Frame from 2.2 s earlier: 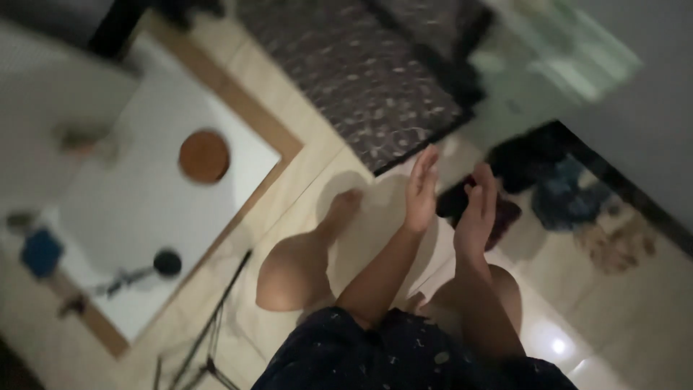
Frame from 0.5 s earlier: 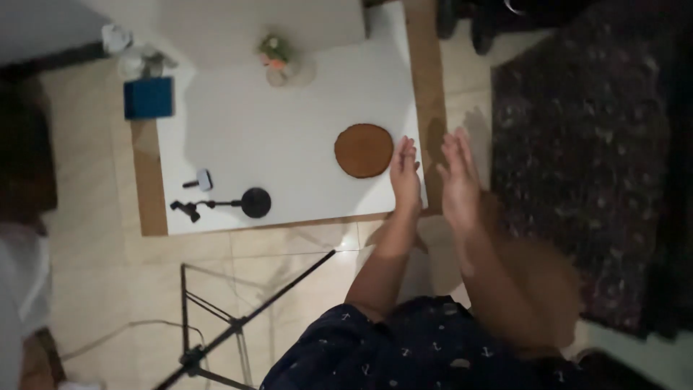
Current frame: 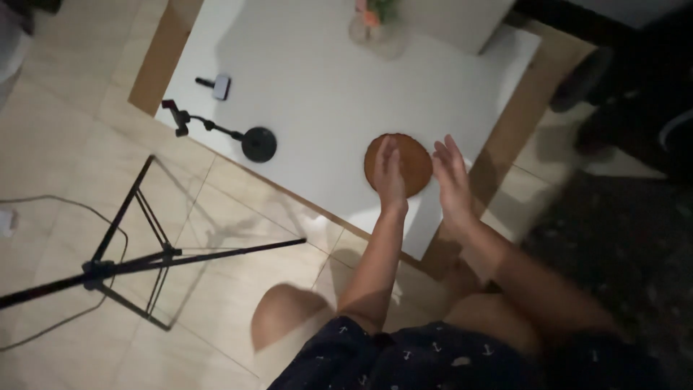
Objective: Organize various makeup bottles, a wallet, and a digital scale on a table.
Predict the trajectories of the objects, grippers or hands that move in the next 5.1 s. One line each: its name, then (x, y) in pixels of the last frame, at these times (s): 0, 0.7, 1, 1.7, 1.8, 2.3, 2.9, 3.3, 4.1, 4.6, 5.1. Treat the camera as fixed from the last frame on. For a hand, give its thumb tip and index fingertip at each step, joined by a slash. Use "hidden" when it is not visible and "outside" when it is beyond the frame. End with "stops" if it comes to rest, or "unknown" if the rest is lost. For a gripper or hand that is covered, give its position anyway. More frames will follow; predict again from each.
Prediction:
round wooden slab: (401, 165) (405, 158) (417, 115) (412, 61) stops
black phone stand: (230, 133) (230, 133) (230, 133) (230, 133) (230, 133) (230, 133) (230, 133) (230, 133) (251, 93) (396, 78) (402, 51)
left hand: (393, 151)/(389, 138) (400, 174)/(378, 172) (395, 164)/(382, 158) (383, 138)/(374, 132) (384, 135)/(376, 130) (387, 124)/(379, 120) (316, 125)/(308, 125) (238, 124)/(219, 119) (253, 94)/(241, 81) (400, 74)/(393, 55) (398, 79)/(403, 66)
right hand: (439, 159)/(447, 139) (424, 174)/(420, 178) (406, 148)/(412, 134) (419, 119)/(405, 130) (416, 122)/(401, 132) (414, 110)/(405, 115) (363, 116)/(373, 118) (336, 122)/(343, 119) (347, 110)/(347, 101) (397, 101)/(393, 83) (402, 54)/(406, 53)

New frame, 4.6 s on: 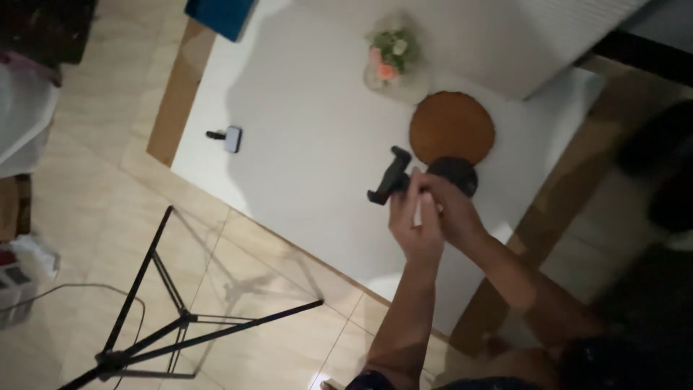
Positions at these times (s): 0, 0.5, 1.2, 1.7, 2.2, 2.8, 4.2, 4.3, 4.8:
black phone stand: (420, 178) (428, 123) (451, 105) (451, 105) (451, 105) (451, 105) hidden hidden hidden
left hand: (422, 193)/(413, 168) (422, 187)/(427, 172) (410, 183)/(406, 162) (436, 343)/(441, 293) unknown
right hand: (422, 200)/(416, 183) (428, 135)/(433, 130) (444, 157)/(480, 124) outside/(574, 360) unknown

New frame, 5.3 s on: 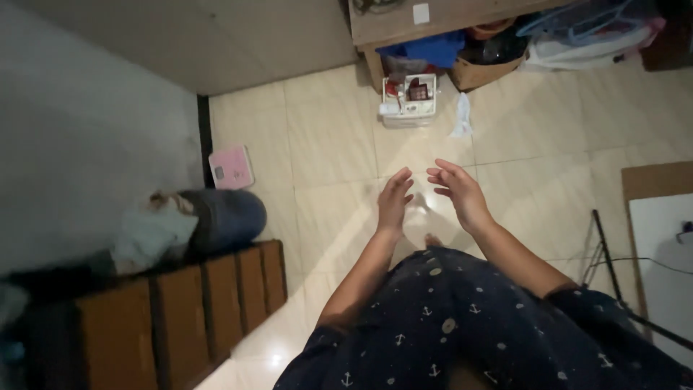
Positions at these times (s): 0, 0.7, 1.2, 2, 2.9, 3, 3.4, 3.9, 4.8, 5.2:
left hand: (405, 179)/(405, 168) (431, 44)/(430, 30) (429, 16)/outside (420, 40)/(422, 36) (438, 21)/(433, 2) (436, 23)/(431, 9) (432, 14)/(417, 2) (444, 70)/(457, 51) (526, 84)/(539, 103) (579, 101)/(592, 120)
right hand: (447, 170)/(438, 160) (475, 73)/(470, 70) (474, 25)/(467, 25) (452, 22)/(448, 24) (478, 26)/(469, 33) (478, 29)/(469, 35) (481, 38)/(472, 43) (473, 54)/(469, 54) (524, 99)/(535, 93) (586, 101)/(602, 90)

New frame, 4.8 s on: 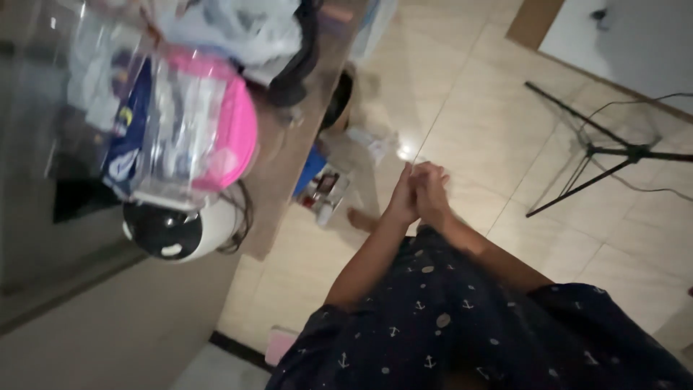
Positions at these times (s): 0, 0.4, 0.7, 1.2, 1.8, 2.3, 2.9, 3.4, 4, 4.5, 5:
left hand: (408, 164)/(433, 163) (455, 133)/(481, 133) (445, 140)/(460, 138) (430, 143)/(443, 148) (512, 80)/(527, 84) outside outside outside outside (671, 210)/(671, 218) (647, 216)/(639, 220)
right hand: (421, 177)/(421, 165) (464, 144)/(465, 125) (458, 148)/(460, 129) (455, 166)/(455, 137) (514, 112)/(522, 80) outside outside outside outside (673, 216)/(672, 228) (645, 230)/(642, 236)

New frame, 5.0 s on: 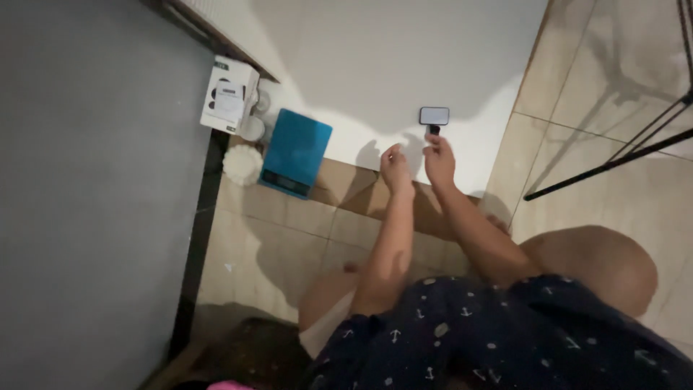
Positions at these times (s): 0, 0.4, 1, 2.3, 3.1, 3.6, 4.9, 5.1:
small white clip-on light: (434, 117) (444, 117) (408, 142) (249, 160) (261, 151) (304, 137) hidden hidden
blue digital scale: (296, 153) (296, 153) (296, 153) (296, 153) (302, 148) (338, 129) outside outside
left hand: (396, 149)/(399, 146) (393, 161)/(395, 159) (343, 143)/(346, 145) (250, 186)/(256, 188) (268, 180)/(263, 176) (227, 178)/(257, 165) unknown
right hand: (426, 147)/(427, 137) (436, 145)/(446, 123) (405, 156)/(410, 152) (256, 168)/(257, 160) (268, 148)/(273, 149) (314, 136)/(316, 128) unknown

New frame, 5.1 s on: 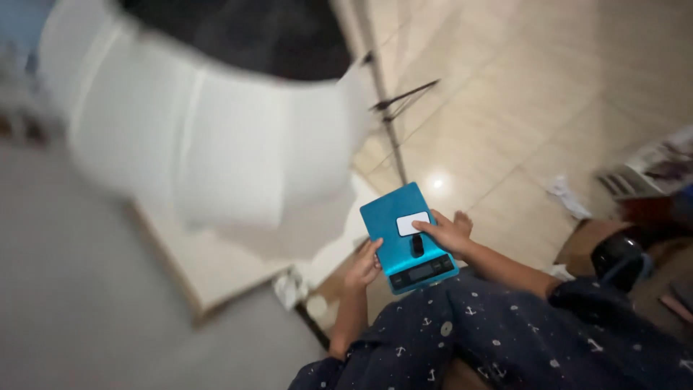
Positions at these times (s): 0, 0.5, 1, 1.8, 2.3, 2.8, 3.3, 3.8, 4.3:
small white clip-on light: (414, 225) (496, 237) (506, 186) (526, 109) (589, 84) (689, 93) outside outside outside
blue digital scale: (408, 237) (487, 244) (496, 191) (516, 109) (585, 73) outside outside outside outside
left hand: (381, 239)/(386, 235) (464, 241)/(466, 241) (477, 184)/(480, 186) (504, 98)/(506, 105) (570, 62)/(580, 61) (688, 55)/(688, 66) outside outside outside
right hand: (416, 226)/(418, 218) (500, 233)/(492, 231) (510, 184)/(504, 183) (529, 108)/(520, 109) (588, 84)/(584, 85) (685, 89)/(689, 93) outside outside outside

